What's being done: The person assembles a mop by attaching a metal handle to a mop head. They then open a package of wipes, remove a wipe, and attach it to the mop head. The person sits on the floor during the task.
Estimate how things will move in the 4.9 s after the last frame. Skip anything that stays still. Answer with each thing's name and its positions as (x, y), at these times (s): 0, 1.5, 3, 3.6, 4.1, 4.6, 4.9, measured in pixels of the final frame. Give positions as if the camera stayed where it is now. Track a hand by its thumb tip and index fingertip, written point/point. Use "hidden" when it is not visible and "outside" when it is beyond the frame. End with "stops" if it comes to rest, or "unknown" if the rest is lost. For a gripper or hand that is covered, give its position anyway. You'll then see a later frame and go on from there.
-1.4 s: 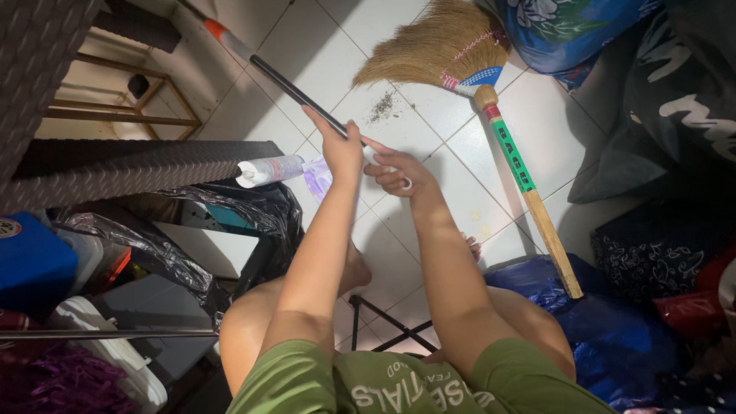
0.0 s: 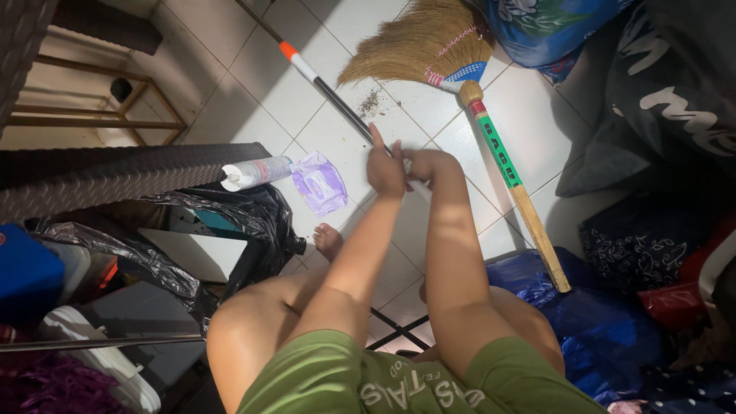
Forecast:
flat mop with metal handle and orange collar: (289, 51) (259, 49) (320, 49) (336, 46) (335, 9) outside outside
left hand: (399, 143)/(368, 122) (309, 83)/(294, 96) (346, 45)/(323, 46) (361, 42)/(344, 38) (385, 60)/(376, 50) (398, 67)/(403, 57) (433, 28)/(436, 23)
right hand: (410, 181)/(398, 155) (307, 128)/(300, 101) (345, 92)/(342, 81) (363, 95)/(357, 81) (387, 114)/(376, 102) (409, 142)/(419, 102) (433, 119)/(435, 72)

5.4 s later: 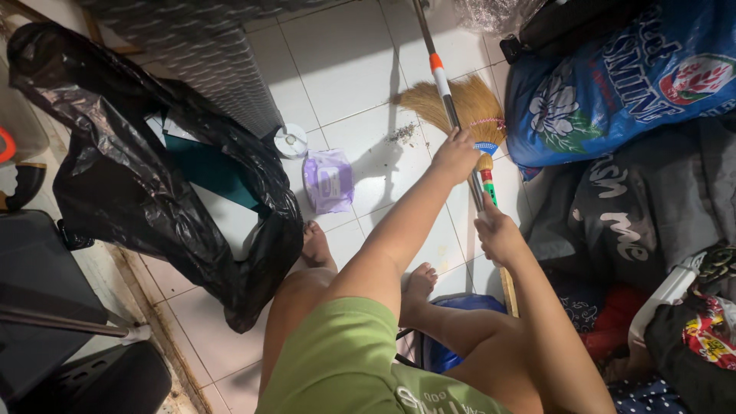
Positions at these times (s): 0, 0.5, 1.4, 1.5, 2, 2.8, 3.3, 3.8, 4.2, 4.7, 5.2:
flat mop with metal handle and orange collar: (436, 62) (433, 55) (423, 27) (424, 49) (427, 35) (425, 31) (364, 33) (361, 74) (389, 101) (511, 136) (510, 210)
dirty white wipe: hidden hidden hidden hidden hidden hidden hidden (284, 21) (318, 42) (373, 85) (428, 127)
left hand: (471, 158)/(471, 158) (463, 151)/(463, 149) (418, 97)/(422, 98) (421, 94)/(423, 94) (429, 158)/(429, 154) (420, 216)/(426, 186) (418, 215)/(416, 193) (415, 216)/(411, 197) (418, 212)/(416, 196) (468, 186)/(467, 174) (521, 238)/(523, 230)
right hand: (477, 224)/(486, 195) (465, 217)/(473, 190) (413, 164)/(420, 149) (415, 157)/(422, 143) (426, 194)/(433, 164) (452, 170)/(456, 150) (422, 169)/(423, 145) (452, 208)/(448, 182) (483, 242)/(492, 213) (591, 398)/(589, 351) outside

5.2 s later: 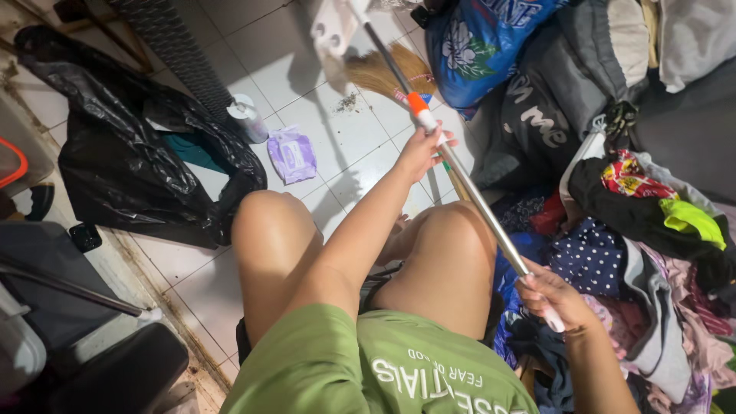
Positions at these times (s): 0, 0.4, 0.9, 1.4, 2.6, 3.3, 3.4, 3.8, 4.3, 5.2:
flat mop with metal handle and orange collar: (416, 103) (409, 104) (443, 128) (466, 169) (475, 198) (463, 200) (461, 199) (451, 196) (463, 184) (498, 196)
dirty white wipe: (331, 58) (335, 11) (371, 23) (363, 85) (301, 95) (288, 116) (287, 118) (246, 89) (174, 108) (324, 131)
left hand: (438, 129)/(442, 127) (421, 116)/(407, 107) (455, 149)/(432, 128) (396, 142)/(391, 128) (303, 54)/(294, 46) (276, 82)/(284, 79) (270, 77)/(276, 75) (233, 71)/(232, 70) (148, 87)/(141, 85) (324, 92)/(328, 88)
right hand: (529, 279)/(510, 255) (496, 287)/(503, 254) (463, 220)/(492, 175) (474, 206)/(478, 184) (487, 234)/(489, 208) (486, 234)/(486, 208) (482, 233)/(483, 208) (475, 230)/(477, 205) (482, 223)/(489, 199) (515, 245)/(519, 215)

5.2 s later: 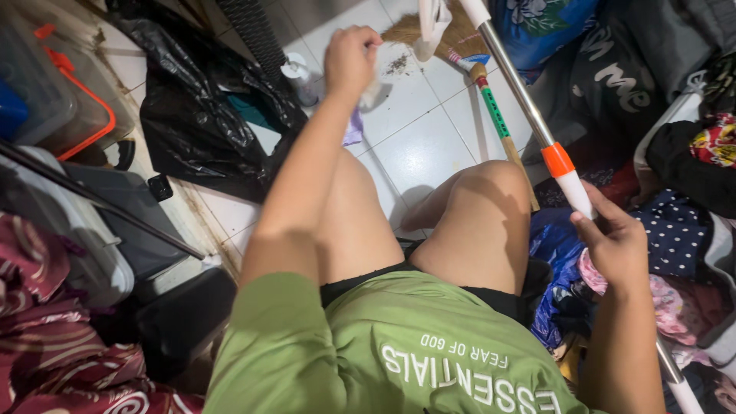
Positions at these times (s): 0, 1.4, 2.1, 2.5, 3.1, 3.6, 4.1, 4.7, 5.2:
flat mop with metal handle and orange collar: (557, 160) (637, 171) (545, 195) (526, 196) (521, 192) stops
dirty white wipe: (370, 90) (406, 85) (424, 82) (435, 69) (437, 63) (451, 59) (443, 58) (425, 60) (419, 53)
left hand: (372, 47)/(376, 43) (407, 75)/(399, 74) (421, 75)/(416, 74) (437, 76)/(434, 72) (436, 74)/(433, 74) (433, 62)/(419, 41) (430, 53)/(420, 55) (429, 47)/(425, 53) (416, 44)/(411, 49)
right hand: (572, 218)/(581, 185) (625, 219)/(642, 197) (550, 218)/(564, 202) (524, 181)/(530, 176) (446, 67)/(448, 66) (485, 51)/(484, 52) (478, 47)/(476, 46) (443, 61)/(461, 19) (447, 61)/(445, 54)

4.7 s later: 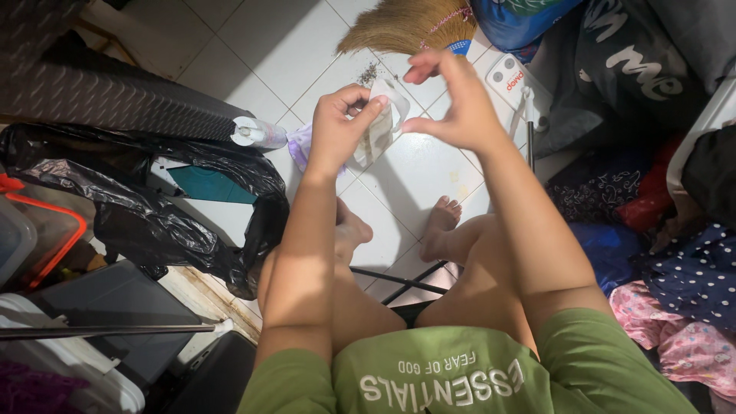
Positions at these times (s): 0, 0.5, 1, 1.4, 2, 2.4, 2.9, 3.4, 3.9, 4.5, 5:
dirty white wipe: (383, 117) (374, 103) (377, 100) (390, 97) (428, 77) (379, 59) (367, 66) (361, 65) (347, 73) (341, 84) (348, 98)
left hand: (383, 102)/(382, 106) (367, 95)/(364, 98) (377, 99)/(375, 97) (397, 109)/(398, 102) (335, 131)/(331, 119) (325, 133)/(322, 119) (335, 133)/(334, 117) (331, 136)/(330, 121) (329, 105)/(331, 83) (329, 109)/(332, 98) (337, 121)/(337, 108)
right hand: (405, 122)/(417, 67) (412, 107)/(408, 101) (380, 123)/(388, 96) (406, 113)/(410, 103) (432, 78)/(431, 69) (401, 41)/(397, 33) (378, 76)/(368, 60) (362, 77)/(353, 58) (364, 75)/(351, 64) (357, 85)/(350, 77) (358, 97)/(345, 87)

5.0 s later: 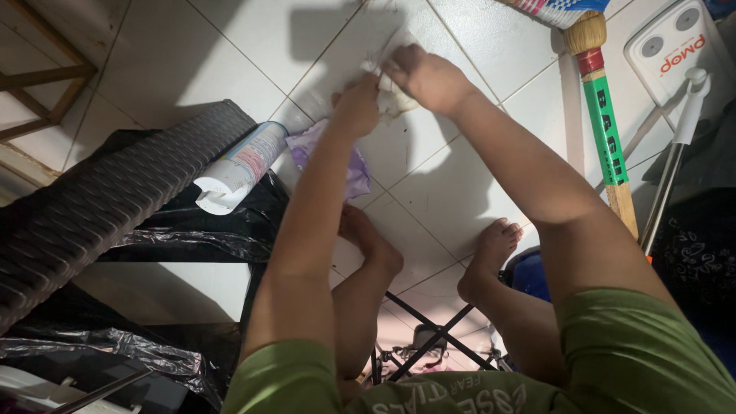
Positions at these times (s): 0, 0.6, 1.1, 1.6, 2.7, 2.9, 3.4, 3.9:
dirty white wipe: (394, 78) (394, 83) (377, 101) (390, 103) (145, 231) (162, 221) stops
left hand: (375, 109)/(377, 87) (314, 121)/(328, 82) (312, 180)/(324, 140) (319, 192)/(329, 148) (150, 352)/(120, 332) (161, 361)/(130, 346) (263, 330)/(256, 315) (282, 282)/(275, 262)
right hand: (410, 85)/(390, 66) (396, 100)/(390, 94) (384, 114)/(364, 94) (388, 127)/(378, 123) (157, 234)/(145, 196) (236, 221)/(223, 197) (368, 183)/(366, 161) (359, 172)/(364, 162)

